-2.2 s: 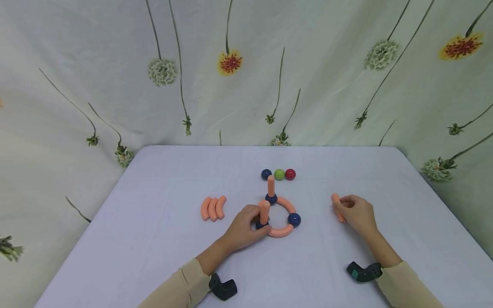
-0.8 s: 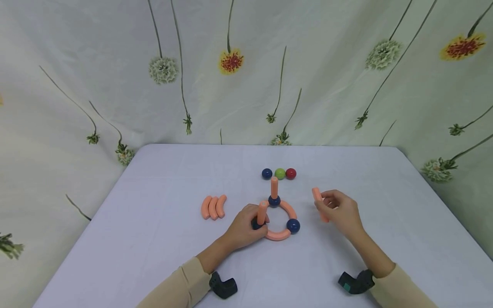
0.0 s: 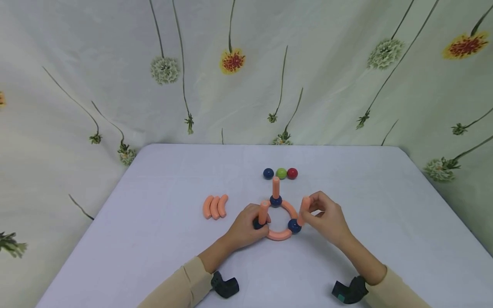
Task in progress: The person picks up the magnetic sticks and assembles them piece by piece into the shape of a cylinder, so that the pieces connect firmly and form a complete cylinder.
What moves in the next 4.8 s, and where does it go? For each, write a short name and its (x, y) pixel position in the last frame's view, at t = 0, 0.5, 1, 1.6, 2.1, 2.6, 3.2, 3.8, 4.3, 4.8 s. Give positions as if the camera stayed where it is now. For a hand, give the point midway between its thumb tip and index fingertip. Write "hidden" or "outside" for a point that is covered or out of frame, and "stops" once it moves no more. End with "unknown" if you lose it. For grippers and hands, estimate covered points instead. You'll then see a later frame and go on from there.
straight peach magnetic stick: (303, 210) (299, 214) (299, 215) (298, 216) (298, 216) (295, 218) (289, 219) (285, 219) stops
left hand: (258, 224) (258, 224) (258, 224) (258, 224) (258, 224) (256, 221) (251, 213) stops
right hand: (294, 208) (290, 213) (285, 219) (290, 199) (274, 197) (263, 198) (269, 197) (271, 197) (271, 197) (279, 193)

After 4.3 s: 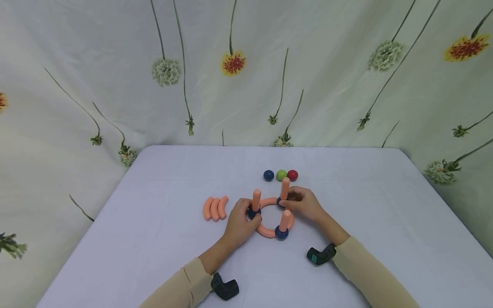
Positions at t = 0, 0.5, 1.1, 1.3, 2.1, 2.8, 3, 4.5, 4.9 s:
red magnetic ball: (293, 175) (293, 175) (293, 175) (293, 175) (292, 175) (297, 174) (298, 171) (294, 182) (293, 195)
right hand: (271, 198) (279, 194) (291, 174) (288, 171) (283, 174) (288, 173) (289, 171) (283, 183) (282, 196)

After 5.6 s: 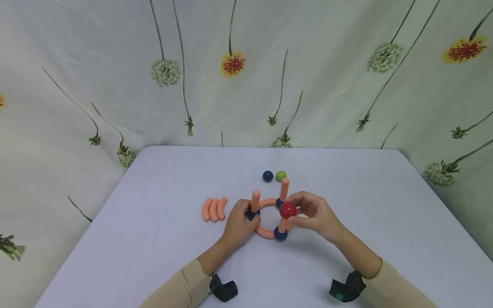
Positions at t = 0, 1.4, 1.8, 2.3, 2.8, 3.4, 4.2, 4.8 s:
straight peach magnetic stick: (283, 223) (283, 223) (284, 224) (280, 224) (278, 225) (272, 225) (257, 218) (252, 213)
red magnetic ball: (288, 210) (288, 212) (288, 211) (283, 213) (281, 212) (273, 213) (256, 205) (250, 199)
left hand: (248, 212) (246, 208) (244, 218) (266, 231) (270, 233) (262, 234) (250, 230) (250, 224)
right hand: (277, 210) (274, 226) (275, 226) (272, 228) (277, 222) (291, 188) (279, 174) (274, 175)

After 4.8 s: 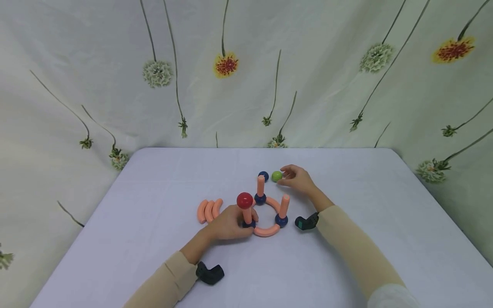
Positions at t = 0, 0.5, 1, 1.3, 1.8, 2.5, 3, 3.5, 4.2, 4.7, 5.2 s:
straight peach magnetic stick: (247, 214) (247, 214) (247, 214) (247, 214) (247, 214) (247, 214) (247, 214) (247, 214) (247, 214) (246, 211) (247, 199)
red magnetic ball: (245, 200) (245, 200) (245, 200) (245, 200) (245, 200) (245, 200) (245, 200) (245, 200) (245, 200) (245, 197) (246, 184)
green magnetic ball: (277, 176) (277, 176) (278, 176) (280, 176) (283, 176) (286, 179) (288, 186) (288, 192) (288, 193) (287, 192) (286, 199)
left hand: (245, 225) (248, 224) (248, 224) (248, 224) (248, 224) (248, 223) (248, 224) (248, 223) (248, 223) (247, 219) (243, 211)
right hand: (270, 176) (267, 176) (269, 177) (271, 177) (273, 177) (277, 180) (279, 187) (278, 193) (270, 219) (268, 219) (269, 225)

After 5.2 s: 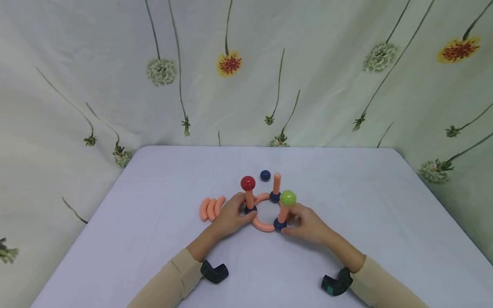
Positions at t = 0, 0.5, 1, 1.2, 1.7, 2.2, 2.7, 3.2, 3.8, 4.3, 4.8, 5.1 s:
straight peach magnetic stick: (250, 198) (255, 190) (262, 181) stops
red magnetic ball: (248, 183) (254, 175) (262, 166) stops
green magnetic ball: (288, 198) (285, 201) (276, 197) (274, 195) stops
left hand: (245, 209) (249, 200) (254, 191) (254, 190) (255, 188) (254, 189) (253, 189) (253, 189) (237, 200) (214, 201) (212, 199) (214, 203)
right hand: (271, 223) (269, 224) (266, 222) (263, 220) stops

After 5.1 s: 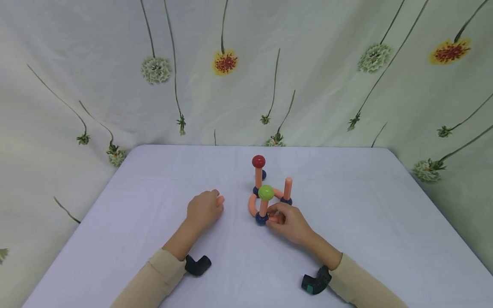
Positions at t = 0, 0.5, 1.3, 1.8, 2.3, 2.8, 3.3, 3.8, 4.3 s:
curved peach magnetic stick: (218, 204) (222, 200) (236, 190) (244, 181) (246, 176) (249, 175) (252, 175) stops
left hand: (209, 202) (215, 197) (230, 185) (238, 176) (240, 171) (242, 170) (245, 170) (247, 171) (238, 174)

